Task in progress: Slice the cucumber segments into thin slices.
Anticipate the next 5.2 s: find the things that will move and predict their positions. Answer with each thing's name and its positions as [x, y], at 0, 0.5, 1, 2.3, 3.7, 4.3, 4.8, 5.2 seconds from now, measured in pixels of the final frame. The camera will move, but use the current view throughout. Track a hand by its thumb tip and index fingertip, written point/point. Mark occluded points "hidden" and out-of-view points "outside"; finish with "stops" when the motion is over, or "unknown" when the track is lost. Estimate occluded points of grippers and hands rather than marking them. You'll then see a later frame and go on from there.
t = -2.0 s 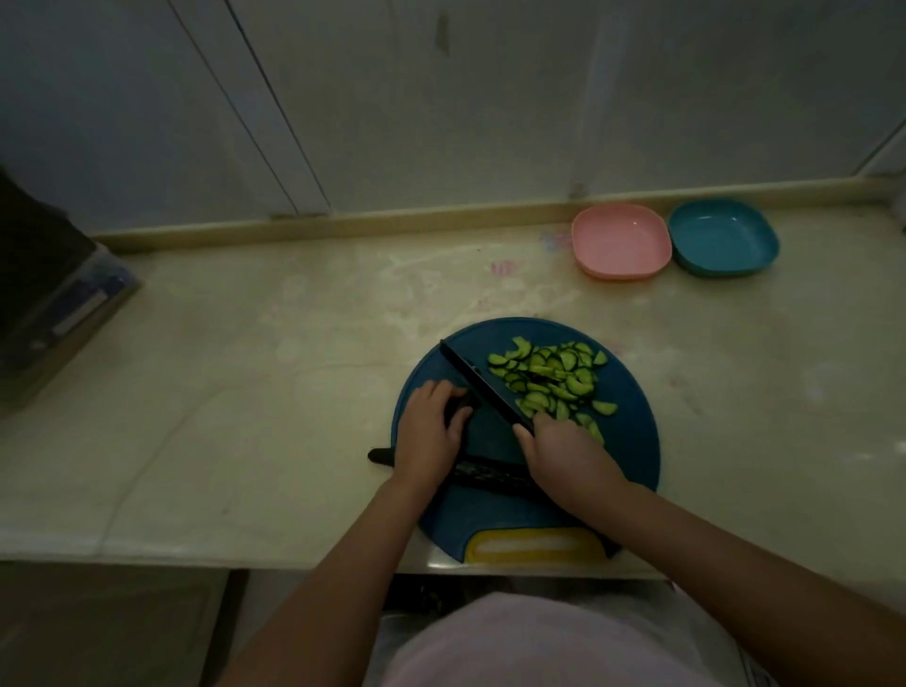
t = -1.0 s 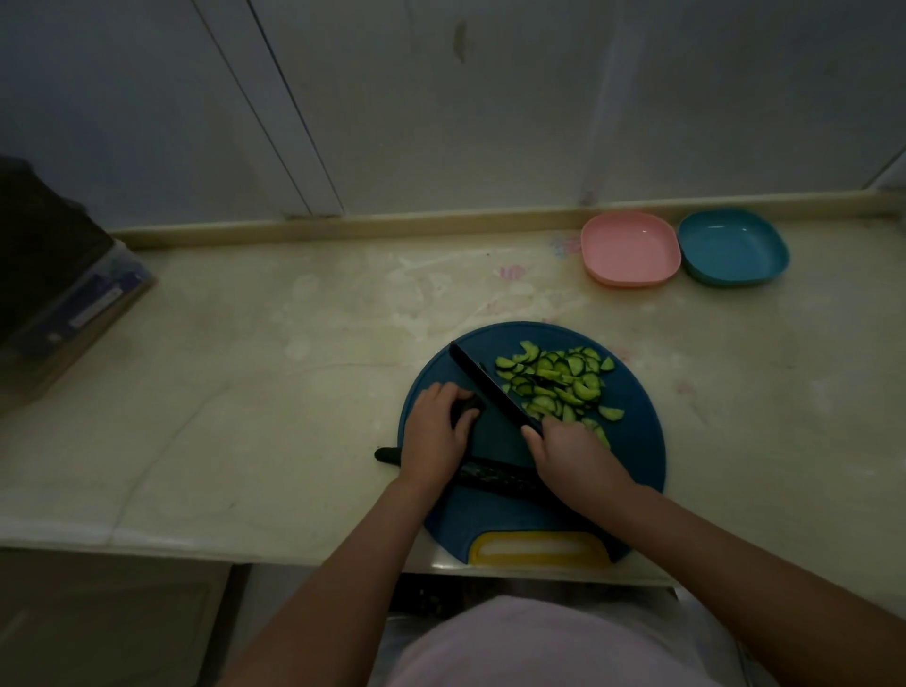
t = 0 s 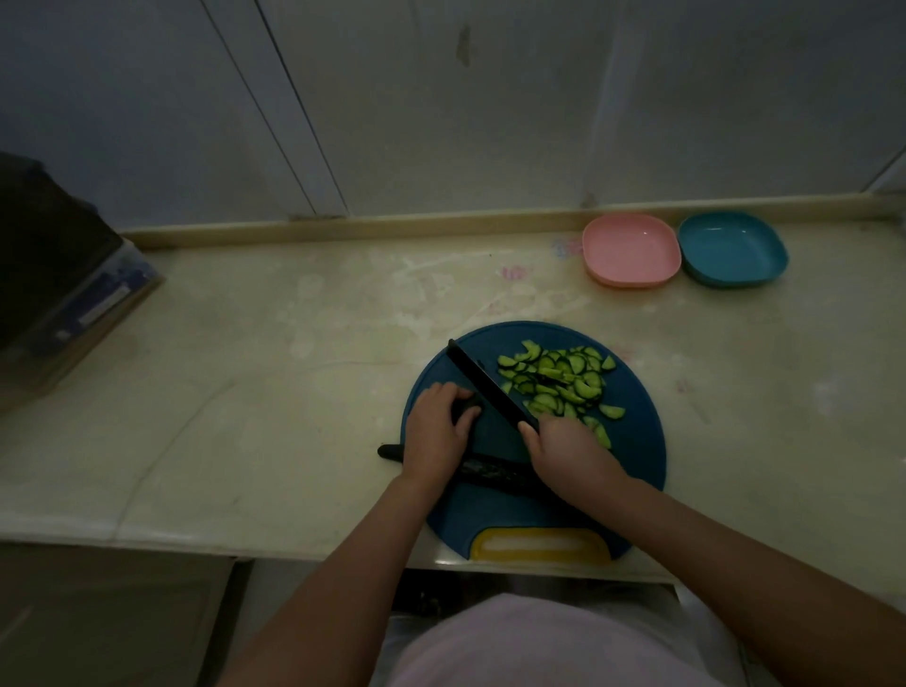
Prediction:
black kitchen knife: [501, 397] [497, 401] [488, 401] [492, 395] [487, 402] [477, 400] [490, 402] [487, 405]
left hand: [476, 407]/[467, 400] [475, 407]/[465, 399] [474, 409]/[465, 396] [468, 411]/[464, 397] stops
right hand: [521, 419]/[537, 439] [518, 423]/[535, 448] [507, 421]/[525, 447] [509, 414]/[523, 441] [506, 425]/[523, 456] [494, 420]/[509, 444] [510, 423]/[525, 456] [506, 426]/[522, 458]

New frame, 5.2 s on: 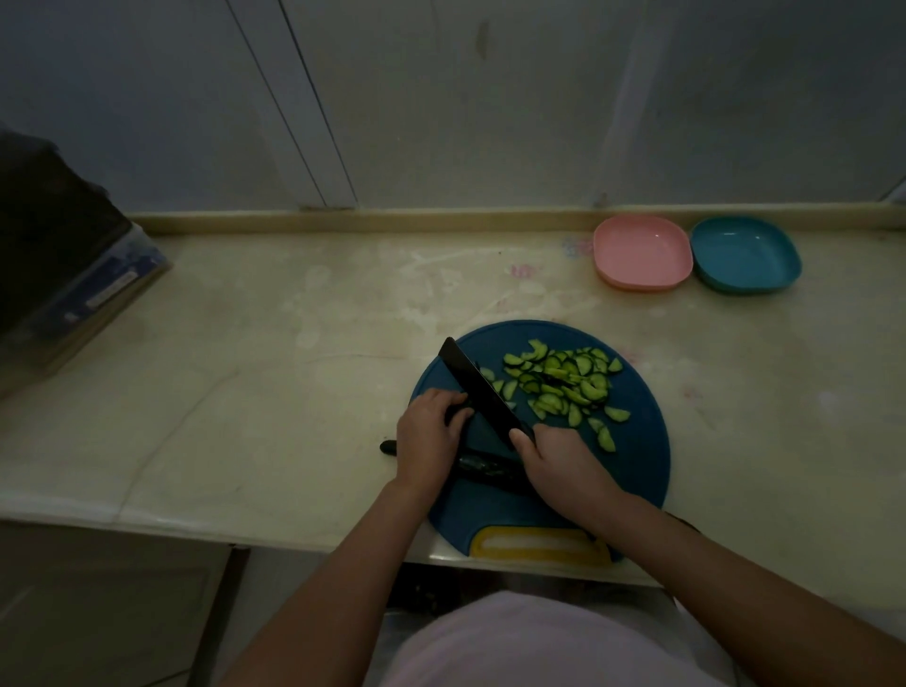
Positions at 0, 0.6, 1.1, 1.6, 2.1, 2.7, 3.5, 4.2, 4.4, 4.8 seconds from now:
right hand: [512, 425]/[527, 459] [513, 418]/[526, 444] [514, 423]/[530, 452] [506, 415]/[525, 434] [518, 421]/[535, 448] [512, 426]/[531, 447] [512, 424]/[531, 446] [502, 422]/[520, 435] [506, 419]/[524, 434] [514, 428]/[532, 446]

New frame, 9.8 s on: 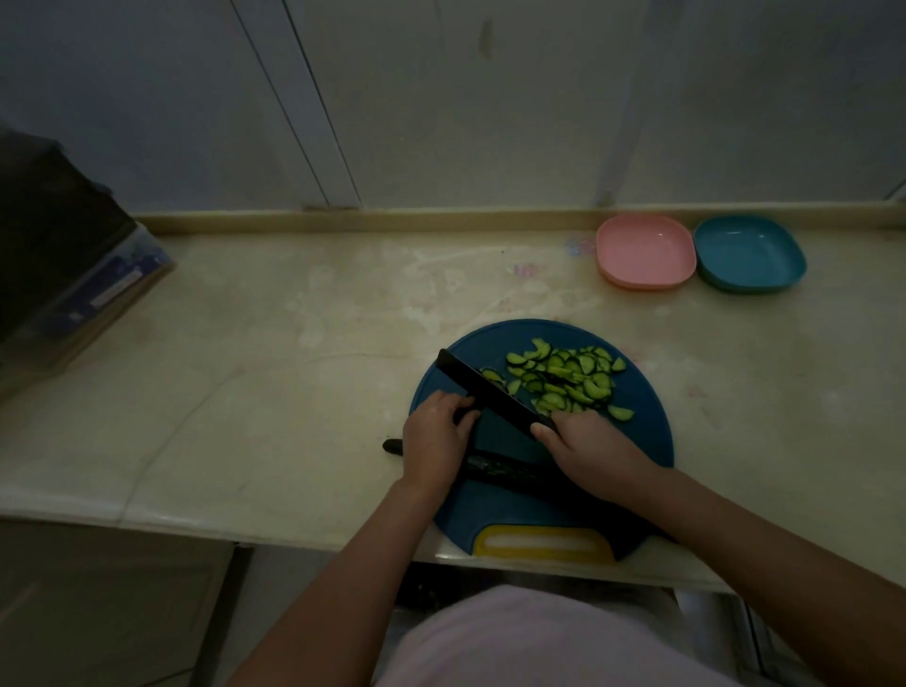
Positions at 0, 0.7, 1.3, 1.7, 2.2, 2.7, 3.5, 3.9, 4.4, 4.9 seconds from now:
black kitchen knife: [501, 401] [501, 402] [503, 402] [501, 404] [501, 407] [485, 401] [516, 396] [570, 385] [583, 384] [642, 396]
short cucumber end piece: [463, 414] [466, 415] [464, 414] [460, 407] [456, 407] [456, 410] [376, 384] [373, 392] stops
left hand: [475, 409]/[469, 400] [468, 435]/[459, 401] [457, 411]/[451, 399] [472, 403]/[464, 399] [472, 402]/[463, 402] [471, 402]/[465, 405] [372, 383]/[359, 361] [595, 450]/[580, 338] [567, 408]/[554, 336] [551, 389]/[532, 332]
right hand: [531, 422]/[551, 445] [526, 418]/[547, 444] [527, 420]/[548, 446] [528, 423]/[546, 453] [530, 426]/[553, 458] [513, 420]/[537, 444] [545, 419]/[567, 435] [580, 396]/[602, 382] [581, 390]/[599, 381] [660, 416]/[683, 412]

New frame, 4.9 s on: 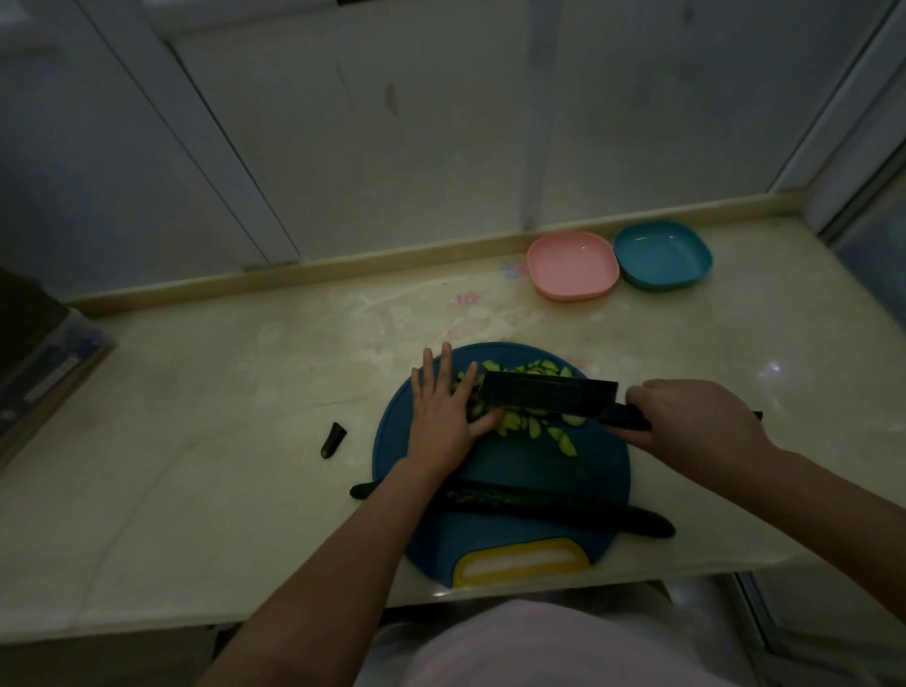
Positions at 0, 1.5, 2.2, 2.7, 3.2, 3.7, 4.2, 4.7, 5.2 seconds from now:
black kitchen knife: [583, 399] [657, 425] [654, 431] [645, 442] [642, 438] [628, 429] [625, 428] stops
long dark green cucumber half: [517, 501] [477, 486] [480, 477] [475, 483] [468, 488] stops
left hand: [503, 407]/[478, 355] [578, 475]/[566, 429] [577, 475]/[577, 432] [564, 464]/[590, 418] [572, 469]/[600, 424] [576, 461]/[598, 423] [575, 460]/[595, 427] [578, 451]/[599, 419] [579, 449]/[595, 424]
right hand: [601, 416]/[622, 408] [694, 461]/[724, 480] [670, 475]/[688, 501] [658, 482]/[672, 509] [653, 482]/[665, 507] [640, 470]/[653, 498] [637, 469]/[649, 496] [637, 465]/[645, 494] [631, 467]/[638, 495]

